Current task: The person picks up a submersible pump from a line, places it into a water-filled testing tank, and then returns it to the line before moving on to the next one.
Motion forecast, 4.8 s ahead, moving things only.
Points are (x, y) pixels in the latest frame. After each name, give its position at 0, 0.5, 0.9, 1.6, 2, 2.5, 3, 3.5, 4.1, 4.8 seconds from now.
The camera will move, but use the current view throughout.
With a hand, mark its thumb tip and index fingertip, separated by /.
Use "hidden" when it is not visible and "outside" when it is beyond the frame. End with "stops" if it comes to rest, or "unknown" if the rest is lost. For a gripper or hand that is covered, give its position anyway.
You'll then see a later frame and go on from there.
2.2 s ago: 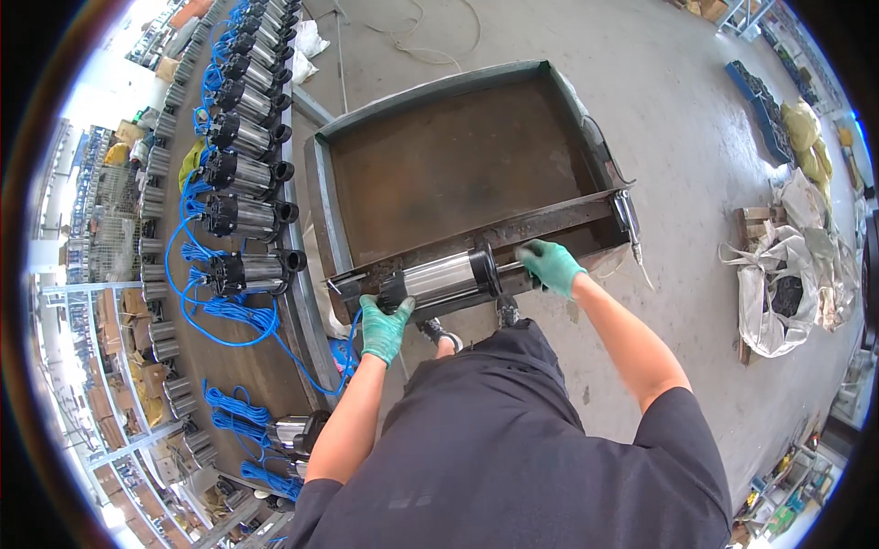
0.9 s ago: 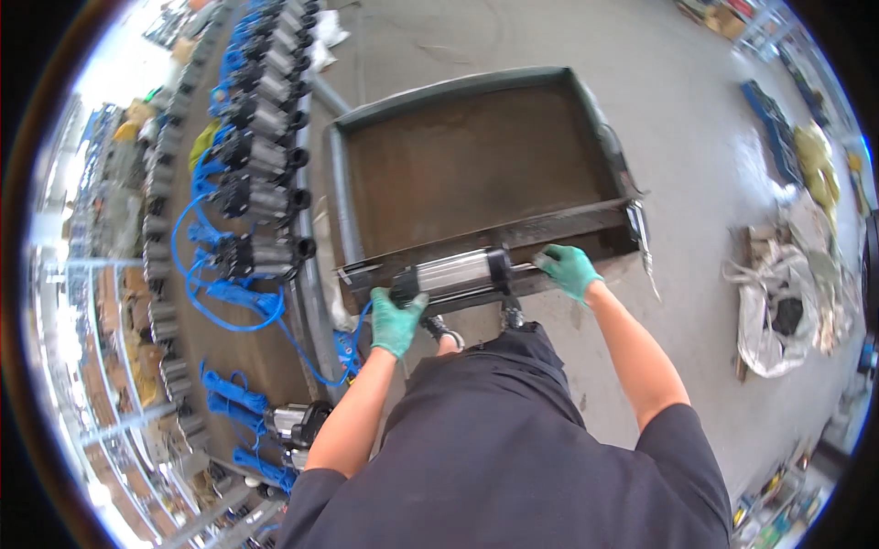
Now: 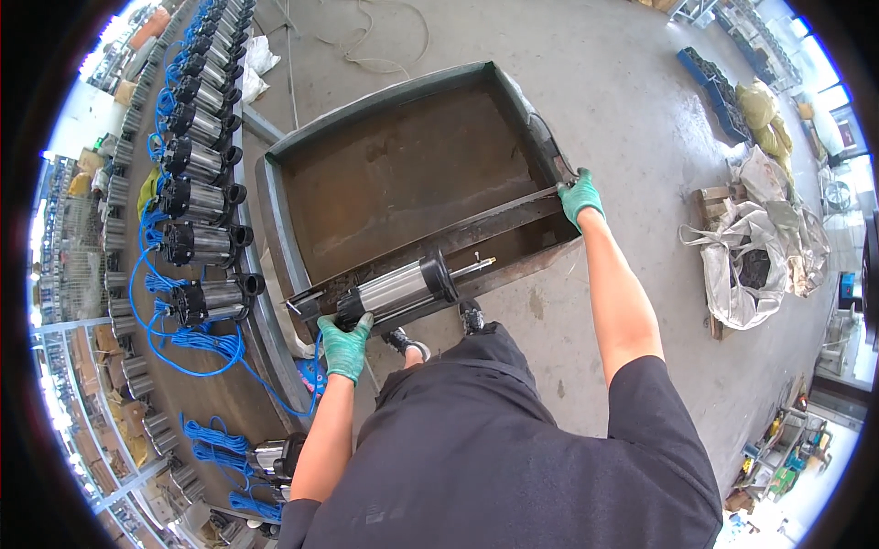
steel and black submersible pump with blue cable: (394, 290) (395, 290) (394, 291) (393, 291) (392, 293) (405, 288) (411, 287) (415, 283) stops
pneumatic driver with air hose: (571, 192) (514, 272) (507, 271) (518, 274) (570, 193) (575, 209) stops
metal tube air fitting: (308, 299) (308, 299) (308, 299) (308, 299) (308, 299) (308, 299) (312, 302) (312, 324) (329, 323) (334, 319)
left hand: (369, 317)/(342, 314) (369, 318)/(341, 315) (370, 319)/(341, 319) (367, 319)/(343, 314) (368, 319)/(341, 319) (311, 315)/(305, 319) (310, 299)/(310, 304) (306, 323)/(315, 323) (329, 327)/(333, 317) (336, 325)/(336, 308)
right hand: (561, 181)/(580, 166) (505, 248)/(496, 253) (496, 246)/(489, 254) (507, 253)/(503, 249) (572, 194)/(576, 192) (497, 201)/(501, 191) (421, 245)/(425, 237) (425, 242)/(429, 236) stops

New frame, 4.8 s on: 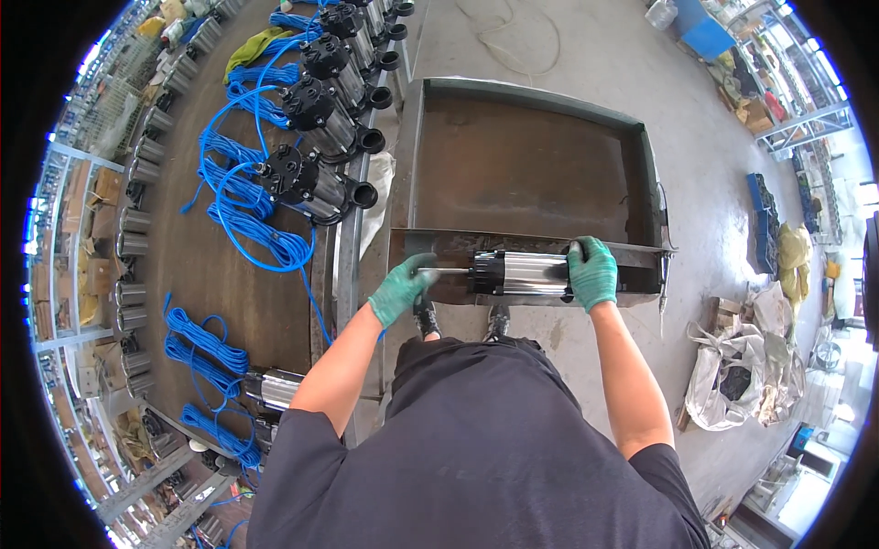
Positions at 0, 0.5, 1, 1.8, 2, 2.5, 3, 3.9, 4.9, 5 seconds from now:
steel and black submersible pump with blue cable: (533, 273) (529, 274) (524, 274) (524, 272) (523, 271) (524, 272) (526, 273) (527, 272) (552, 272) (552, 272)
air inflator chuck with clear hose: hidden hidden hidden hidden hidden hidden hidden hidden (594, 238) (502, 247)
left hand: (435, 277)/(434, 260) (421, 262)/(433, 259) (427, 273)/(427, 267) (422, 265)/(423, 268) (419, 276)/(419, 264) (424, 278)/(405, 269) (417, 272)/(418, 257) (406, 265)/(414, 254) (510, 281)/(489, 240) (520, 255)/(508, 223)
right hand: (575, 245)/(578, 243) (571, 244)/(574, 245) (568, 246)/(570, 247) (566, 247)/(567, 248) (565, 246)/(566, 247) (564, 247)/(565, 248) (564, 245)/(565, 247) (560, 245)/(562, 250) (573, 301)/(577, 285) (515, 308)/(517, 282)

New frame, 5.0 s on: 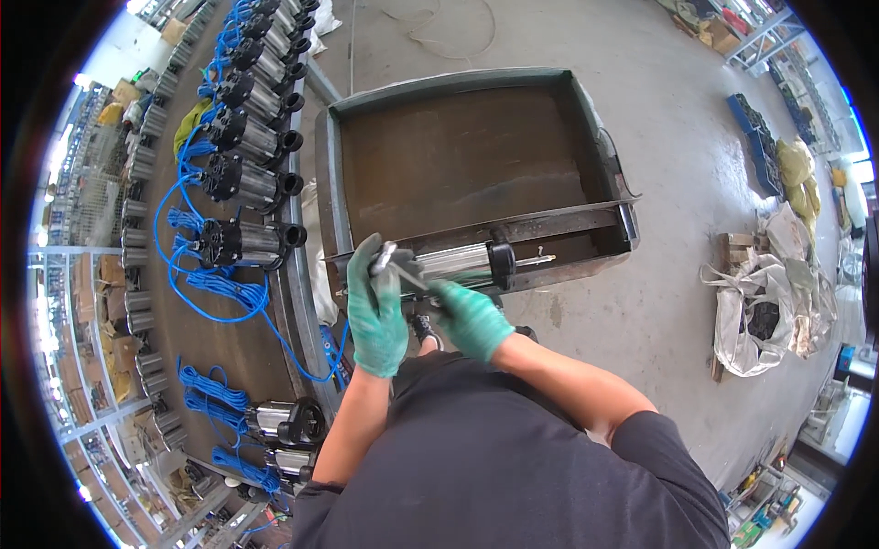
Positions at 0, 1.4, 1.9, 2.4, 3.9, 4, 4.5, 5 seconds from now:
steel and black submersible pump with blue cable: (455, 266) (454, 274) (457, 274) (455, 274) (455, 274) (455, 274) (484, 241) (487, 181)
metal tube air fitting: hidden (366, 290) (366, 290) (366, 290) (366, 290) (366, 290) (383, 256) (412, 190)
air inflator chuck with clear hose: (387, 259) (342, 321) (345, 320) (323, 317) hidden hidden hidden hidden
left hand: (385, 268)/(375, 238) (333, 282)/(344, 295) (338, 281)/(348, 295) (304, 273)/(315, 280) (355, 346)/(347, 338) (350, 344)/(347, 341) (294, 347)/(292, 354) (362, 229)/(357, 233)
right hand: (432, 312)/(427, 286) (480, 243)/(480, 237) (479, 240)/(480, 236) (463, 264)/(459, 254) (589, 240)/(598, 218) (529, 250)/(533, 222) (543, 211)/(537, 206) (523, 162)/(524, 150)

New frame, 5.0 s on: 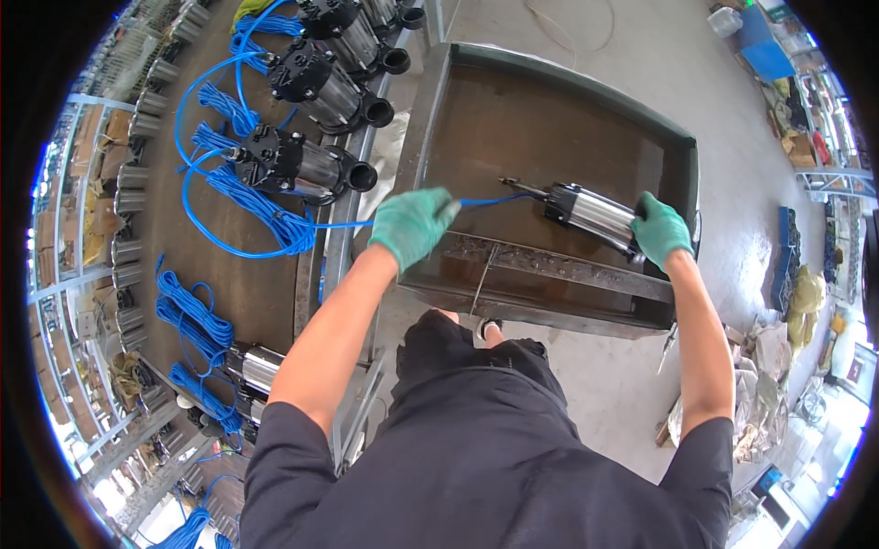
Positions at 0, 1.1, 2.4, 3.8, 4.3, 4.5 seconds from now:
steel and black submersible pump with blue cable: (599, 217) (553, 193) stops
metal tube air fitting: (525, 188) (485, 174) stops
left hand: (457, 207)/(446, 206) (449, 192)/(434, 208) (443, 188)/(426, 206) stops
right hand: (640, 218)/(642, 205) (639, 230)/(642, 220) (650, 237)/(651, 240) stops

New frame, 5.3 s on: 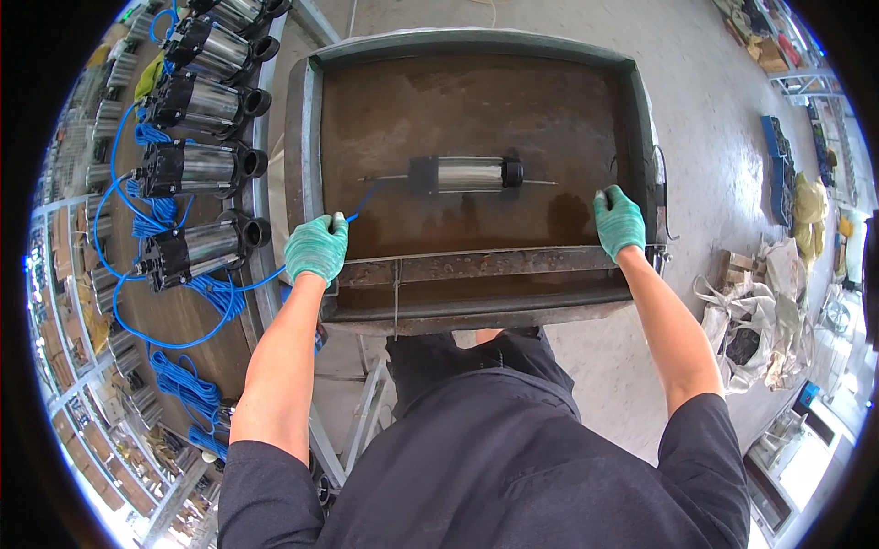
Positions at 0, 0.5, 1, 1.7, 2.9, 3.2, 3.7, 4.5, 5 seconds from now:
steel and black submersible pump with blue cable: (468, 173) (468, 173) (468, 173) (468, 175) (477, 251) (446, 315) (453, 294) stops
metal tube air fitting: (387, 177) (387, 177) (387, 177) (386, 177) (343, 230) (331, 306) (349, 288) (362, 289) (359, 292)
left hand: (339, 213)/(331, 233) (341, 213)/(333, 233) (342, 213)/(336, 233) (350, 211)/(344, 232) (180, 293)/(202, 316) (191, 368)/(213, 391) (305, 364)/(288, 346) (342, 272)/(346, 284) (341, 302)/(340, 288)
right hand: (600, 192)/(605, 197) (602, 192)/(606, 196) (602, 191)/(609, 195) (514, 170)/(533, 152) (571, 226)/(567, 217) (515, 290)/(517, 279) (503, 300)/(505, 285) (505, 297)/(508, 289) (508, 293)/(510, 280)

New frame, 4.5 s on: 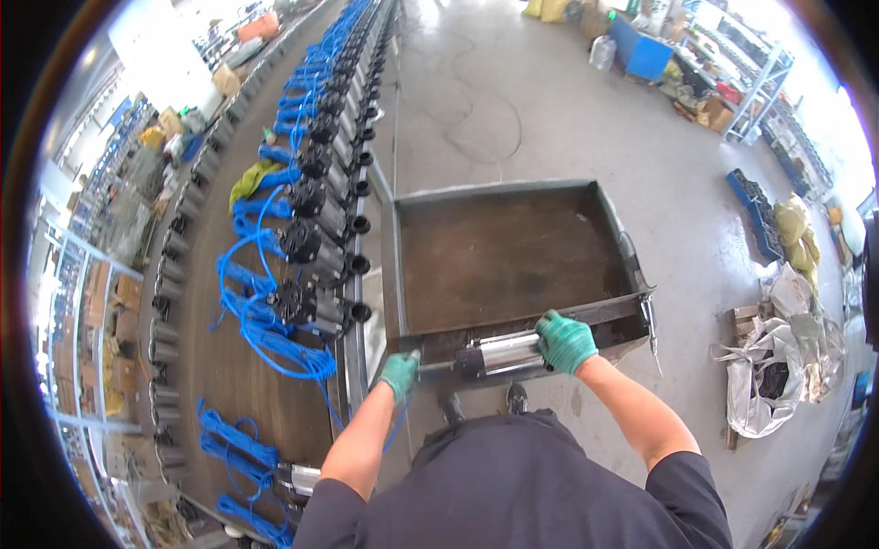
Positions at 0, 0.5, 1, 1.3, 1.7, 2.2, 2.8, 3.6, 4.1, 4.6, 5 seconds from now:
metal tube air fitting: (434, 368) (434, 366) (434, 366) (433, 368) (434, 368) (436, 368) (424, 358) (408, 349) stops
left hand: (419, 354)/(420, 366) (420, 372)/(417, 365) (418, 362)/(419, 359) (425, 374)/(421, 359) (419, 365)/(424, 371) (421, 359)/(424, 364) (409, 350)/(412, 363) (474, 386)/(451, 353) stops
right hand: (543, 340)/(544, 334) (544, 339)/(544, 330) (544, 340)/(543, 332) (544, 340)/(543, 332) (544, 341)/(543, 333) (545, 340)/(546, 331) (548, 337)/(546, 330) (573, 357)/(578, 353) (564, 338)/(570, 355) (573, 360)/(576, 359) (567, 360)/(578, 364)

